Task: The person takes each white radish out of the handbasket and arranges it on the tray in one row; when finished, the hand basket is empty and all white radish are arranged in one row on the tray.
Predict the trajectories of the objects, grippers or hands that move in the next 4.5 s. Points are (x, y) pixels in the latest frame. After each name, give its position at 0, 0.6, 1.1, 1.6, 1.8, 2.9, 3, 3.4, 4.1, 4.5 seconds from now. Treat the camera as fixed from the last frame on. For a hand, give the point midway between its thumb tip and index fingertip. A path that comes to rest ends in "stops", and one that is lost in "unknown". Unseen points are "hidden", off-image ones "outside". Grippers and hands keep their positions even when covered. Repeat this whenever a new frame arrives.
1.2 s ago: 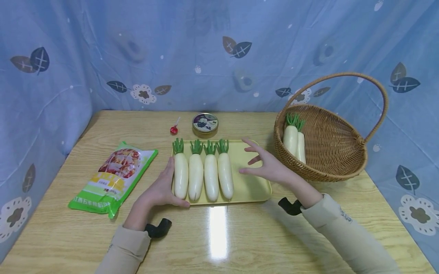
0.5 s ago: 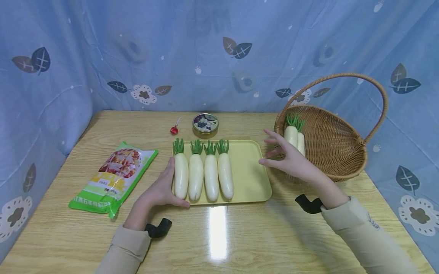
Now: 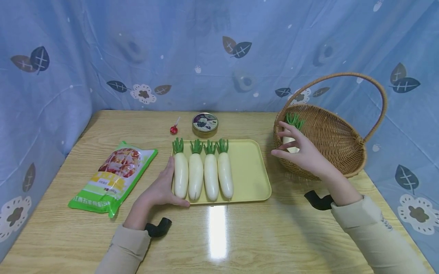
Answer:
white radish with green top: (290, 140) (290, 140) (290, 140) (290, 140) (290, 140) (290, 139) (290, 139) (291, 139) (296, 139) (302, 136)
right hand: (278, 136) (290, 130) (293, 129) (293, 130) (293, 132) (289, 139) (289, 139) (292, 138) (299, 135) (306, 133)

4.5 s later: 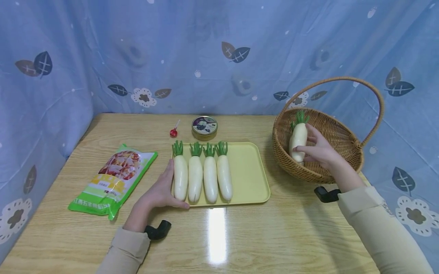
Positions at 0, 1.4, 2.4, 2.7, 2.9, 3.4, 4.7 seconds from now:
white radish with green top: (299, 139) (298, 145) (274, 158) (266, 161) (259, 164) (252, 168) (237, 176)
right hand: (304, 135) (304, 141) (277, 156) (268, 159) (263, 162) (255, 167) (236, 175)

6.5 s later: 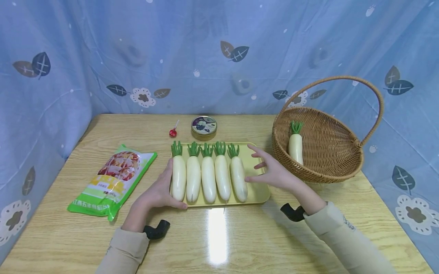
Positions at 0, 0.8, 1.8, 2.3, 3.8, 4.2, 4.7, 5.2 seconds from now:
right hand: (248, 162) (269, 148) (293, 138) (296, 138) (297, 144) (298, 146) (300, 146) (303, 145)

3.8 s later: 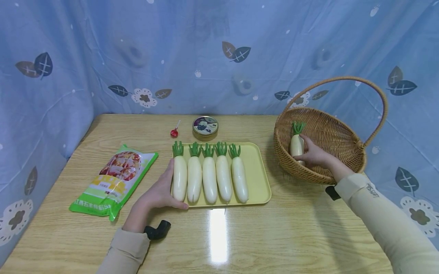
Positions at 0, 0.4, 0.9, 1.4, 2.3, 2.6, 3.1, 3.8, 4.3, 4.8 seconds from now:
white radish with green top: (297, 148) (297, 148) (298, 148) (301, 146) (310, 141) (310, 138) (311, 138) (295, 155) (275, 163) (261, 170)
right hand: (299, 145) (300, 147) (302, 147) (305, 145) (313, 136) (314, 134) (315, 133) (299, 150) (277, 160) (262, 167)

